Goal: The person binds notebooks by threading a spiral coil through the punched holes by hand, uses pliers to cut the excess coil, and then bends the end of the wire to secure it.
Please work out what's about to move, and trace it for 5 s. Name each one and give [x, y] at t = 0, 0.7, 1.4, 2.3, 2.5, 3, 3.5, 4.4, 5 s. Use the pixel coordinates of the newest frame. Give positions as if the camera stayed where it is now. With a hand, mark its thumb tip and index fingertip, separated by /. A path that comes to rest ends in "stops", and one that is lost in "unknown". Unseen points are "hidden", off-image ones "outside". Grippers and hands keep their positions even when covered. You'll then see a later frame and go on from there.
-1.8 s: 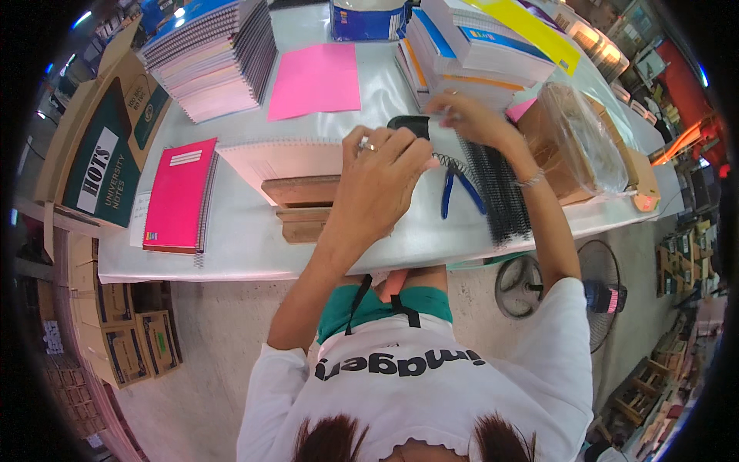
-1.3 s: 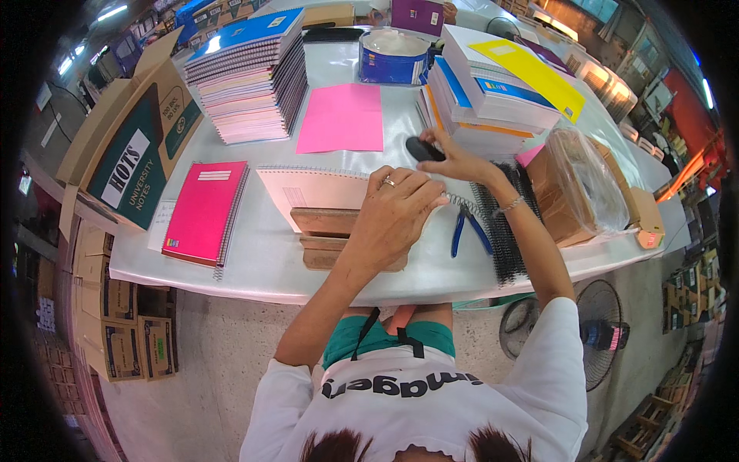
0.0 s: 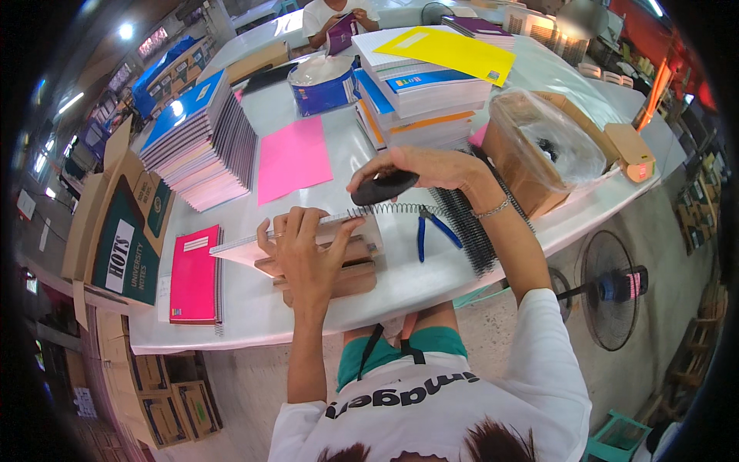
white-backed notebook: [256, 251] [261, 250] [315, 236] [316, 243] [249, 257] stops
black spiral coil: [413, 209] [395, 204] [372, 210] [337, 227] [304, 234] [298, 237] [318, 229] [283, 231] [291, 230]
black rubber pad: [385, 187] [331, 214] [332, 229] [188, 273] [184, 274] [204, 266] [201, 259] [194, 246] [192, 263]
left hand: [356, 225]/[326, 219] [363, 222]/[326, 200] [353, 223]/[308, 200] [342, 229]/[304, 208] [337, 234]/[303, 206] [334, 234]/[293, 200] [338, 229]/[270, 187] [324, 226]/[253, 188] [315, 232]/[252, 197]
right hand: [373, 176]/[353, 189] [360, 192]/[355, 198] [368, 199]/[355, 204] [329, 208]/[338, 208] [323, 219]/[326, 209] [306, 218]/[318, 204] [342, 225]/[326, 214] [314, 217]/[290, 207] [312, 225]/[286, 214]

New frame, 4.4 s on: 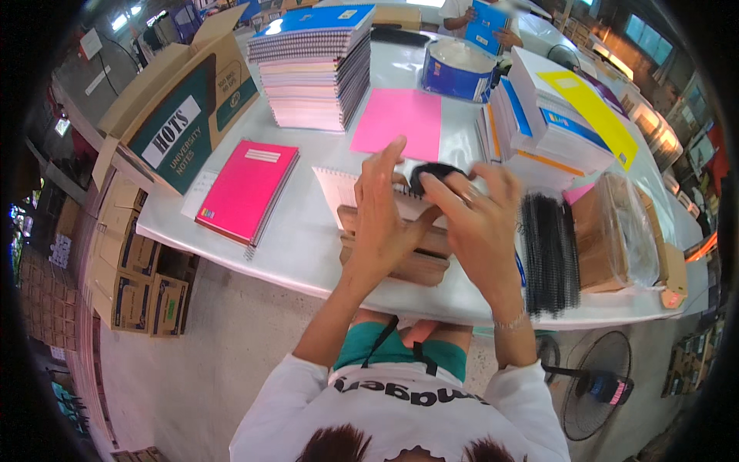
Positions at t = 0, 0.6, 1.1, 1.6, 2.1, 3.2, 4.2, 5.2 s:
white-backed notebook: [346, 194] [346, 195] [401, 209] [408, 207] [403, 204] [385, 198] [407, 204] [413, 221]
black spiral coil: [413, 194] [423, 197] [438, 199] [433, 199] [373, 184] [385, 192] [419, 184] [436, 204]
black rubber pad: [434, 177] [414, 181] [415, 178] [404, 174] [379, 166] [354, 174] [454, 142] [494, 218]
blue-handled pliers: [521, 270] [521, 270] [521, 270] [521, 270] [521, 270] [521, 270] [521, 270] [500, 266]
left hand: [440, 208]/[399, 134] [427, 209]/[399, 142] [400, 199]/[356, 165] [396, 194]/[355, 171] [397, 196]/[354, 172] [355, 185]/[334, 154] [352, 187]/[340, 167] [358, 221]/[356, 207]
right hand: [446, 197]/[432, 175] [437, 202]/[423, 179] [443, 190]/[429, 174] [438, 187]/[419, 169] [411, 188]/[389, 168] [382, 184]/[365, 167] [493, 143]/[483, 122] [483, 273]/[520, 244]

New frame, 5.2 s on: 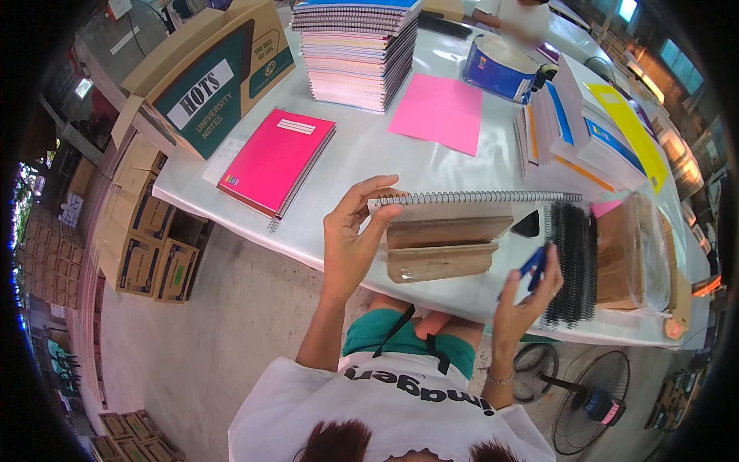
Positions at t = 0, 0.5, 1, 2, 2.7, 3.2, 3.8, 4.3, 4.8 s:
white-backed notebook: [446, 211] [444, 213] [449, 212] [266, 161] stops
black spiral coil: [476, 196] [470, 198] [468, 193] [222, 149] [237, 148] stops
blue-handled pliers: [533, 266] [395, 254] [394, 276] [522, 265] stops
yellow-covered notebook: [630, 132] [630, 132] [630, 132] [630, 132] [617, 122] [592, 91] [586, 87] [591, 86] [595, 88]
left hand: [397, 204]/[395, 190] [392, 214]/[394, 198] [384, 221]/[395, 202] [215, 172]/[212, 170] [236, 181]/[214, 170] [373, 308]/[372, 299] [373, 294]/[369, 291] [374, 293]/[367, 294] [376, 300]/[372, 291]
right hand: [510, 272]/[548, 247] [388, 284]/[399, 239] [399, 303]/[402, 244] [632, 234]/[642, 219] [652, 146]/[663, 150] [608, 111]/[610, 100] [606, 124]/[604, 108] [605, 119]/[605, 109] [605, 117]/[606, 110]

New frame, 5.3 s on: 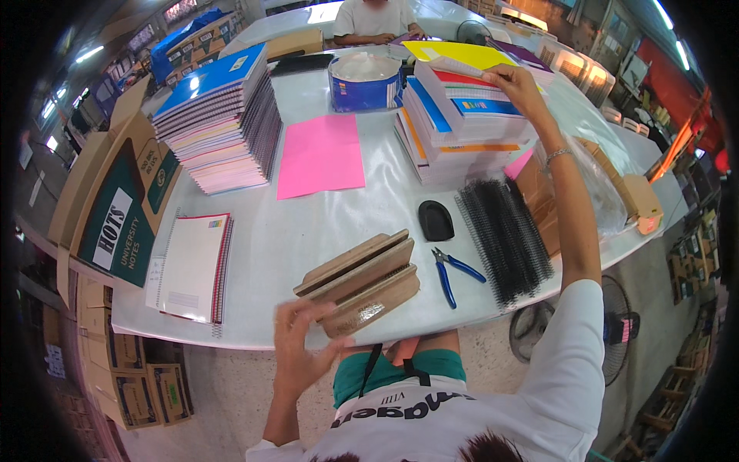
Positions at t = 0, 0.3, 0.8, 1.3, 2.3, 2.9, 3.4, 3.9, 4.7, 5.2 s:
wooden slotted stand: [359, 283] [352, 282] [337, 312] stops
yellow-covered notebook: [460, 57] [469, 60] [491, 10] [347, 185] [411, 202] [344, 235] [343, 237] [330, 236] [316, 252] [321, 247]
black spiral coil: hidden hidden hidden hidden hidden hidden hidden [511, 220] [507, 173] [465, 209]
left hand: [346, 339]/[335, 310] [307, 290]/[306, 269] [333, 204]/[385, 178] [319, 240]/[325, 217] [354, 231]/[352, 204] [290, 268]/[270, 241] [305, 274]/[283, 249] [299, 274]/[277, 249] [406, 254]/[384, 219] [423, 222]/[396, 213]
right hand: [485, 77]/[484, 73] [488, 84]/[472, 62] [536, 31]/[542, 2] [453, 247]/[470, 204] [445, 240]/[453, 223] [420, 268]/[422, 222] [419, 273]/[419, 224] [507, 203]/[509, 188] [500, 180]/[492, 168] [449, 217]/[442, 203]

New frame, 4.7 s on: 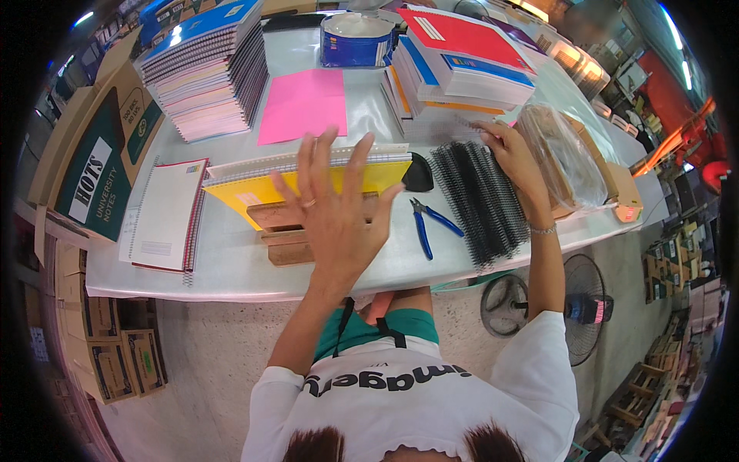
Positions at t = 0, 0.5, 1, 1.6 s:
yellow-covered notebook: [294, 182] [300, 180] [306, 209] [295, 186]
black spiral coil: [491, 132] [448, 152] [427, 201] [447, 178]
left hand: [386, 191]/[367, 150] [405, 163]/[378, 151] [400, 217]/[392, 206] [404, 182]/[391, 166]
right hand: [483, 137]/[476, 126] [431, 157]/[425, 145] [433, 208]/[419, 200] [430, 177]/[424, 168]

